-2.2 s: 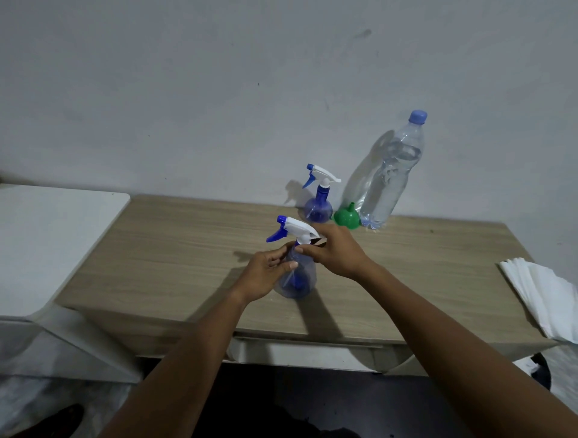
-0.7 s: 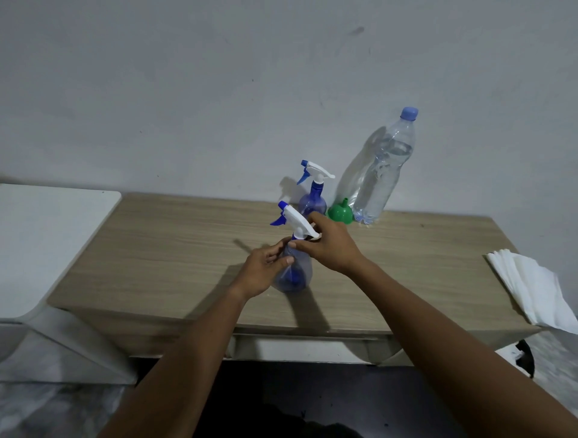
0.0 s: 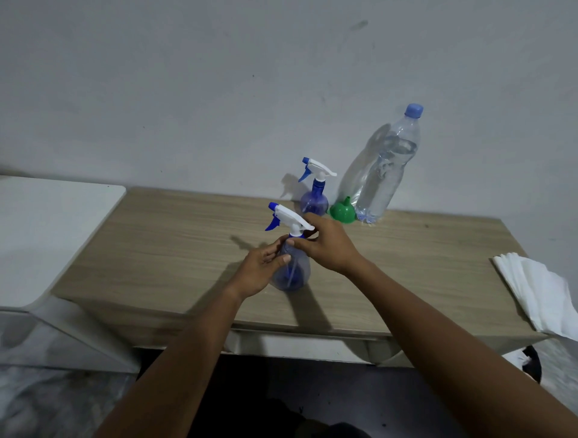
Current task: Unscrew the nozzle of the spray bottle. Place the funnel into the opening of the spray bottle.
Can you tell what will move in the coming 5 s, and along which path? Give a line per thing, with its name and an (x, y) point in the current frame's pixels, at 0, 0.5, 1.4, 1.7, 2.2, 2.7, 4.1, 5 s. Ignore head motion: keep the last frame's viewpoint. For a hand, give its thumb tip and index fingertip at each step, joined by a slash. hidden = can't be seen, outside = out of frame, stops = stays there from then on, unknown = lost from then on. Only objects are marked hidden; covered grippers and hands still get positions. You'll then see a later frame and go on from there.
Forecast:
translucent blue spray bottle: (293, 268) (292, 265) (295, 261) (295, 261) (294, 255) (294, 254) (292, 257) (291, 260)
white and blue spray nozzle: (290, 219) (297, 203) (295, 230) (280, 235) stops
green funnel: (342, 210) (342, 210) (342, 210) (342, 210) (342, 206) (338, 224) (312, 200) (300, 216)
left hand: (284, 260)/(286, 240) (288, 256)/(289, 236) (295, 259)/(295, 237) (298, 259)/(297, 237) (293, 256)/(295, 233) (294, 254)/(295, 232) (297, 253)/(298, 232) (297, 251)/(298, 238)
right hand: (289, 242)/(297, 231) (301, 228)/(302, 220) (302, 236)/(305, 229) (291, 248)/(291, 241) (334, 207)/(346, 198) (344, 216)/(346, 212) (316, 218)/(312, 213) (302, 238)/(300, 228)

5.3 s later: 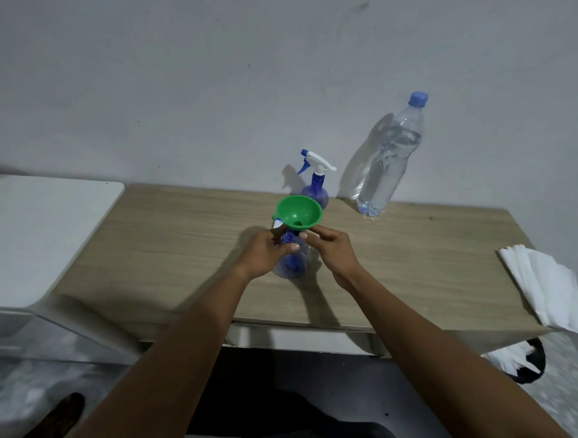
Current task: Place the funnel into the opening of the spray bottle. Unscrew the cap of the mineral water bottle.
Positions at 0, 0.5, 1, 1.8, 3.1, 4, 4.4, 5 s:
clear mineral water bottle: (391, 160) (391, 160) (389, 166) (399, 195) (389, 222) (390, 222) (385, 218) (383, 216)
light blue bottle cap: (418, 99) (418, 99) (418, 99) (447, 136) (452, 150) (459, 150) (460, 170) (415, 276)
left hand: (300, 247)/(299, 232) (311, 262)/(280, 251) (407, 181)/(391, 163) (450, 171)/(433, 148) (438, 192)/(425, 173) (449, 191)/(428, 172) (435, 191)/(423, 171) (431, 194)/(420, 173)
right hand: (302, 236)/(301, 224) (356, 223)/(358, 212) (422, 131)/(425, 112) (435, 142)/(436, 137) (434, 155)/(436, 148) (435, 156)/(439, 154) (446, 182)/(449, 172) (406, 284)/(407, 268)

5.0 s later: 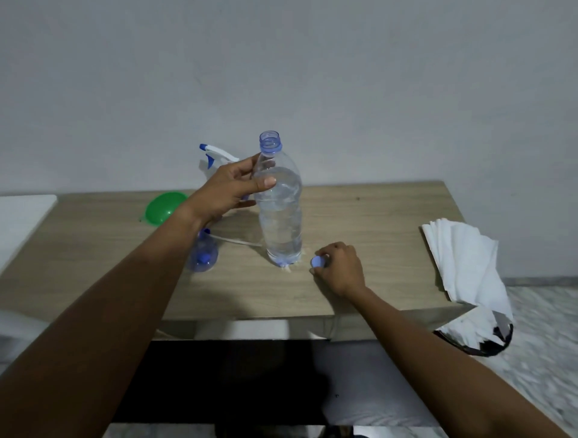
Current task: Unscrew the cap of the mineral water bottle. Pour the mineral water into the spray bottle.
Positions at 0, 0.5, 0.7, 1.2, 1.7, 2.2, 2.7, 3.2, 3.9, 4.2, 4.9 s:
clear mineral water bottle: (279, 204) (275, 207) (262, 210) (206, 221) (209, 221) (218, 228) (219, 244) (236, 252) (245, 248) (247, 248) (253, 244)
left hand: (274, 182)/(276, 160) (256, 181)/(239, 138) (162, 173)/(135, 139) (184, 248)/(176, 225) (189, 241)/(189, 230) stops
right hand: (311, 271)/(317, 254) (254, 220)/(291, 169) (249, 217)/(281, 181) (194, 228)/(234, 194) (209, 226)/(234, 193) (221, 232)/(226, 190) (217, 247)/(212, 213) (231, 251)/(218, 225) (233, 251)/(227, 231) (234, 251)/(228, 233) (236, 247)/(229, 226)

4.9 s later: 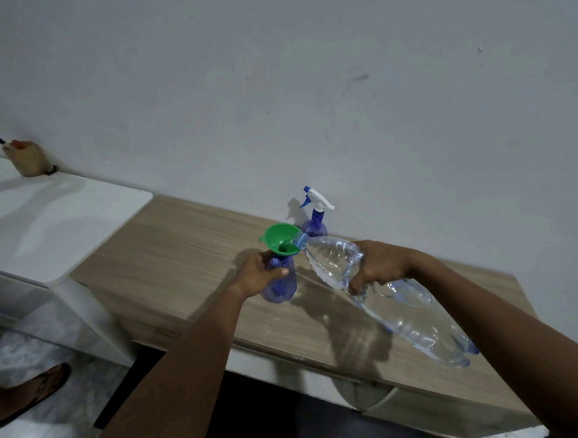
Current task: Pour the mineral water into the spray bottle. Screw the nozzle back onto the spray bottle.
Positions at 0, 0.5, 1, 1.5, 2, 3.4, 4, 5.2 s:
translucent blue spray bottle: (279, 280) (280, 280) (281, 280) (280, 280) (282, 279) (279, 291) (267, 279) (261, 273)
green funnel: (283, 239) (283, 239) (283, 239) (283, 239) (283, 239) (289, 251) (317, 268) (307, 295)
clear mineral water bottle: (384, 294) (385, 292) (370, 284) (363, 237) (370, 235) (392, 240) stops
left hand: (284, 274)/(284, 260) (285, 274)/(284, 260) (284, 274)/(283, 259) (284, 275)/(282, 261) (284, 275)/(284, 261) (288, 286)/(288, 270) (272, 275)/(274, 250) (263, 274)/(265, 252)
right hand: (351, 290)/(340, 268) (352, 288)/(337, 261) (346, 284)/(340, 256) (347, 241)/(367, 214) (351, 234)/(384, 214) (280, 275)/(300, 234) (303, 286)/(324, 257) (278, 265)/(284, 260)

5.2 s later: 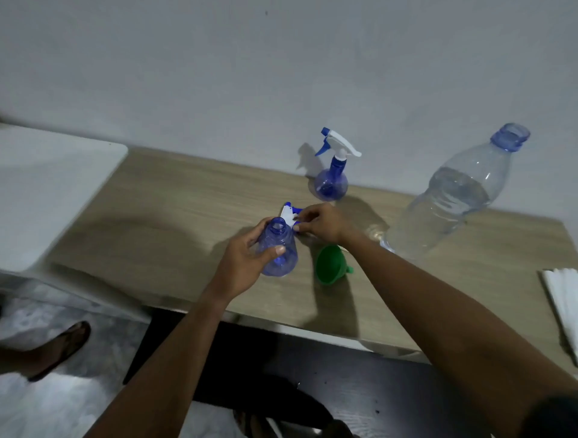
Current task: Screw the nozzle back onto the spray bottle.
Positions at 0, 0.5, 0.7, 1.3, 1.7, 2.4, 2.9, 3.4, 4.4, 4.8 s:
white and blue spray nozzle: (289, 214) (290, 189) (310, 137) (324, 111) (299, 184) (294, 196) (291, 197) (292, 194) (303, 194) (301, 193)
left hand: (280, 250)/(280, 223) (280, 252)/(274, 222) (280, 252)/(276, 223) (284, 246)/(286, 217) (287, 243)/(286, 213) (284, 245)/(287, 217) (286, 243)/(287, 216) stops
right hand: (293, 231)/(299, 223) (299, 212)/(299, 198) (315, 176)/(314, 161) (318, 160)/(310, 137) (293, 214)/(289, 199) (288, 223)/(283, 210) (289, 222)/(281, 211) (285, 225)/(286, 215) (291, 224)/(284, 213) (293, 218)/(282, 212)

